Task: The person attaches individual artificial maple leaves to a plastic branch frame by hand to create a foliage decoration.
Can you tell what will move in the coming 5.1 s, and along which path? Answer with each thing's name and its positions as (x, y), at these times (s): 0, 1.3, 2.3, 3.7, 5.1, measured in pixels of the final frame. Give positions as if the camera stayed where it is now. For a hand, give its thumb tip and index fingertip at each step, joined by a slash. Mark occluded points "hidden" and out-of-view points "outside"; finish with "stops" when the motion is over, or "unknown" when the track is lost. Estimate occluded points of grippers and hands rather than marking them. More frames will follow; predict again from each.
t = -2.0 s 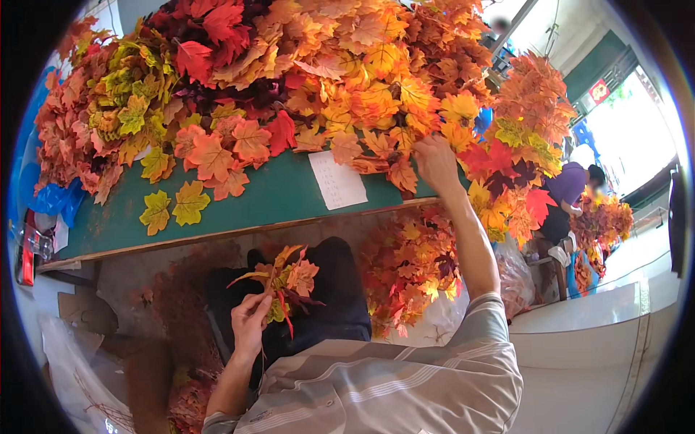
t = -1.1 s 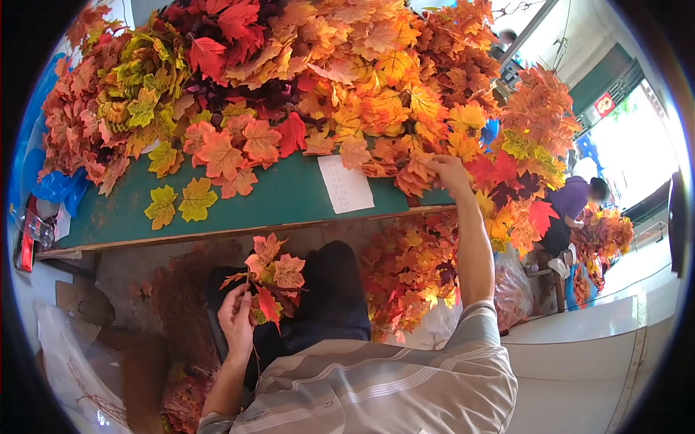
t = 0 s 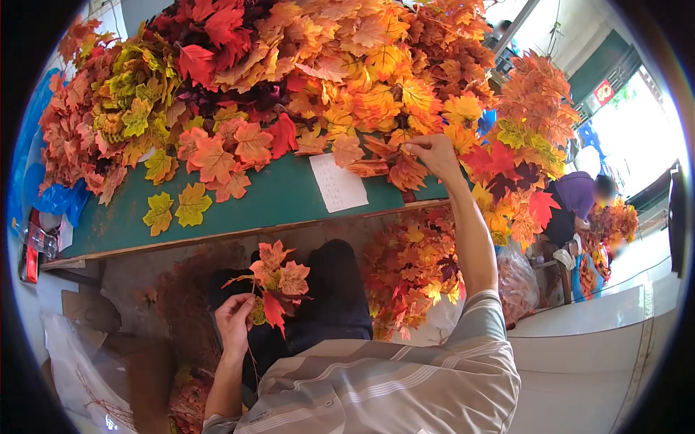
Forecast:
maple leaf garland branch: (271, 284) (269, 274) (270, 278) (249, 272) (224, 267)
yellow-green maple leaf pair: (175, 208) (175, 208) (175, 208) (175, 208) (281, 310)
orange-brown maple leaf sprig: (404, 163) (289, 316) (297, 321) hidden hidden
left hand: (250, 298)/(252, 297) (251, 293)/(257, 294) (255, 300)/(262, 296) (233, 301)/(244, 298) (242, 287)/(238, 278)
right hand: (408, 146)/(409, 143) (272, 305)/(274, 301) (276, 308)/(275, 304) (257, 282)/(255, 278) (266, 294)/(265, 286)

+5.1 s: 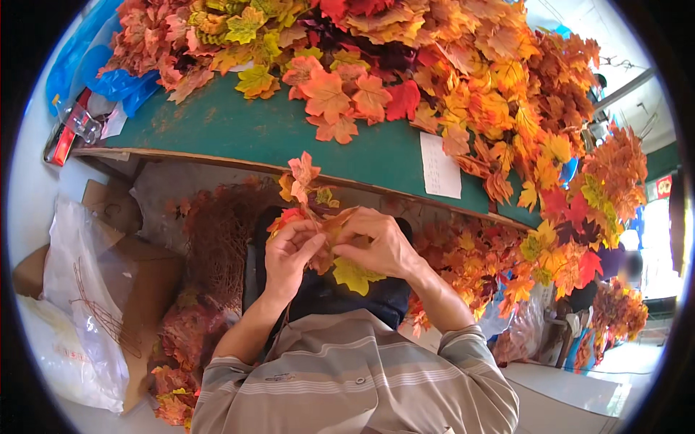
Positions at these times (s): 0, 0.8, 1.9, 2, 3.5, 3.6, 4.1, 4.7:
maple leaf garland branch: (305, 206) (307, 214) (309, 220) (309, 220) (326, 230) stops
yellow-green maple leaf pair: (353, 271) (349, 278) (349, 281) (349, 281) (347, 245) stops
left hand: (317, 234)/(315, 223) (325, 249)/(321, 237) (327, 254)/(323, 244) (327, 254)/(323, 244) (307, 246)/(321, 243) (309, 246)/(321, 246) (320, 261)/(329, 257) (317, 260)/(328, 265)
right hand: (341, 249)/(344, 241) (337, 259)/(335, 243) (339, 261)/(338, 245) (339, 261)/(338, 245) (344, 220)/(354, 219) stops

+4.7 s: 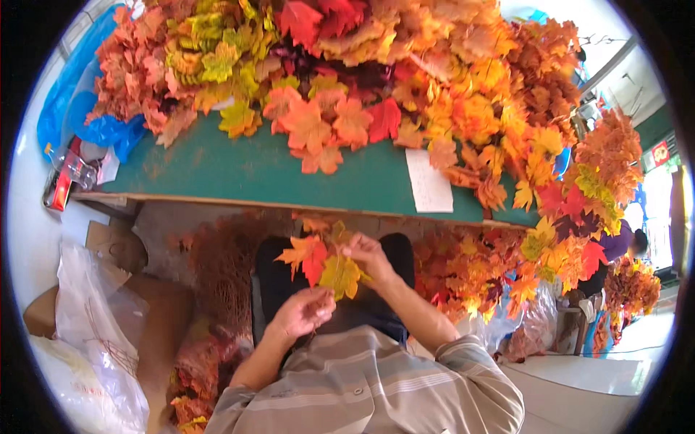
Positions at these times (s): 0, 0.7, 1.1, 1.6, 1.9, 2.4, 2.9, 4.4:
maple leaf garland branch: (320, 258) (296, 254) (293, 252) (294, 260) (281, 246) (288, 258) (290, 260) (307, 252)
yellow-green maple leaf pair: (342, 275) (321, 249) (316, 241) (312, 244) (300, 226) (294, 236) (286, 241) (327, 240)
salmon-orange maple leaf pair: (352, 120) (352, 120) (338, 121) (360, 120) (354, 275) (336, 312) (340, 309) (280, 262)
left hand: (317, 288)/(329, 292) (293, 276)/(299, 274) (288, 273)/(294, 267) (289, 277)/(295, 271) (293, 262)/(298, 261) (312, 278)/(308, 274) (319, 279)/(314, 274) (299, 271)/(307, 262)
right hand: (344, 250)/(351, 247) (351, 137)/(354, 127) (341, 116)/(341, 106) (382, 138)/(387, 131) (362, 265)/(360, 258) (327, 292)/(324, 287) (328, 290)/(327, 284) (431, 141)/(431, 142)

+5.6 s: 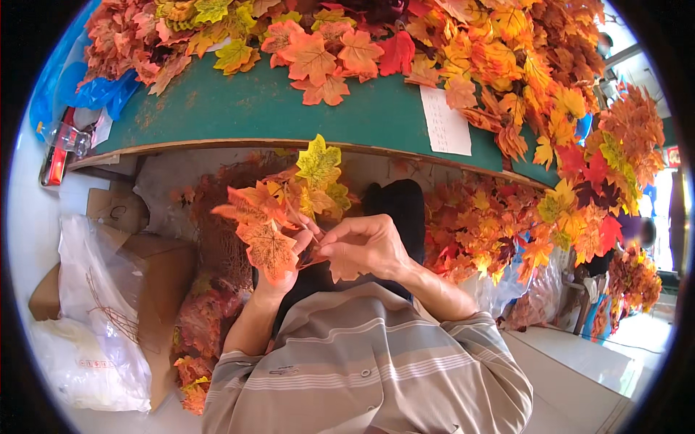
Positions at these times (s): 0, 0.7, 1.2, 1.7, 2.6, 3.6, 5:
maple leaf garland branch: (291, 208) (296, 213) (297, 213) (295, 215) (315, 199) (319, 187) (296, 195)
salmon-orange maple leaf pair: (264, 233) (274, 251) (275, 249) (280, 251) hidden hidden hidden
orange maple leaf sprig: (342, 264) (346, 262) (343, 266) (348, 264) (326, 246) (326, 183) (298, 188)
salmon-orange maple leaf pair: (309, 59) (309, 59) (309, 59) (309, 59) (309, 59) (309, 59) (350, 90)
left hand: (305, 236)/(301, 218) (318, 243)/(311, 230) (321, 240)/(315, 230) (319, 245)/(314, 226) (315, 235)/(322, 220) (313, 226)/(326, 230) (294, 219)/(301, 224)
right hand: (329, 245)/(327, 248) (333, 242)/(332, 242) (329, 244)/(331, 246) (331, 245)/(334, 246) (338, 215)/(343, 220) (333, 221)/(334, 217) (384, 116)/(394, 102)

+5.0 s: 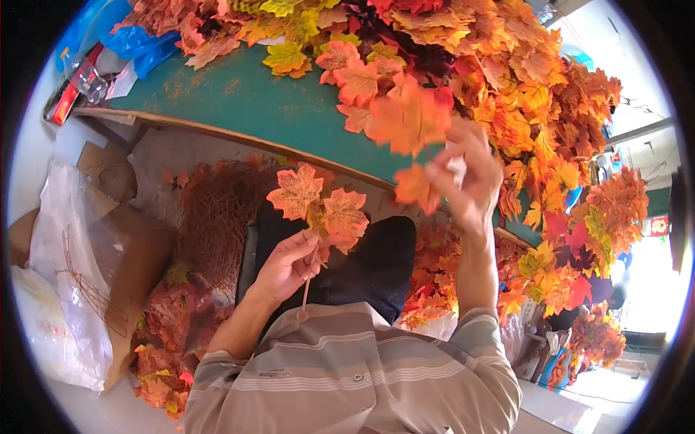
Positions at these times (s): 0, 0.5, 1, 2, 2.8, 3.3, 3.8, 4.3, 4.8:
maple leaf garland branch: (317, 212) (316, 210) (312, 208) (337, 209) (383, 228) (468, 243) (521, 236) (532, 212) (527, 204)
yellow-green maple leaf pair: hidden hidden hidden hidden hidden (417, 231) (516, 268) (535, 246) (533, 236)
orange maple leaf sprig: (320, 206) (325, 198) (329, 193) hidden hidden hidden hidden hidden hidden
salmon-orange maple leaf pair: (410, 136) (354, 282) (352, 285) (341, 278) hidden hidden hidden hidden hidden
left hand: (310, 234)/(315, 241) (324, 239)/(327, 241) (333, 247)/(332, 245) (328, 245)/(328, 247) (360, 226)/(364, 216) (443, 226)/(444, 212) (431, 247)/(436, 224) (443, 229)/(447, 223) (443, 239)/(442, 234)
right hand: (429, 165)/(440, 155) (363, 269)/(362, 261) (349, 267)/(348, 258) (345, 256)/(349, 250) (418, 236)/(418, 227) (545, 269)/(545, 264) (630, 239)/(623, 235) (643, 189)/(641, 188) (639, 178)/(637, 176)

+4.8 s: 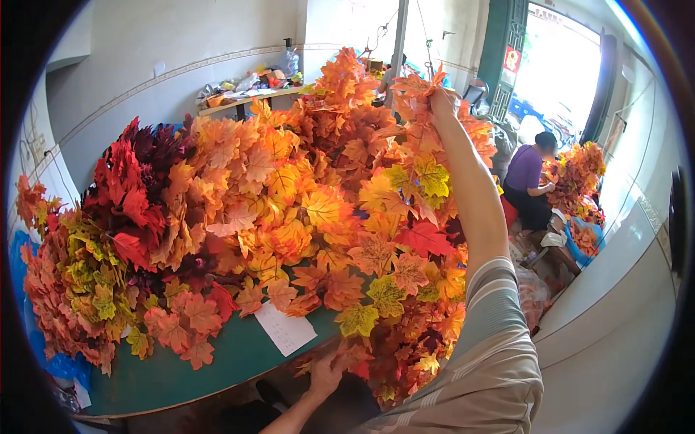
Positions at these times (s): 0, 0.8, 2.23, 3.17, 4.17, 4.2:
maple leaf garland branch: (396, 233) (419, 243) (393, 290) (362, 433) stops
yellow-green maple leaf pair: (371, 307) (395, 317) (393, 320) hidden hidden hidden
left hand: (343, 355)/(340, 352) (385, 362)/(387, 357) (398, 364)/(387, 353) outside/(242, 433) unknown
right hand: (433, 89)/(429, 92) (457, 104)/(450, 103) (406, 284)/(402, 275) (431, 318)/(433, 314) (324, 381)/(324, 374) (317, 388)/(318, 381)

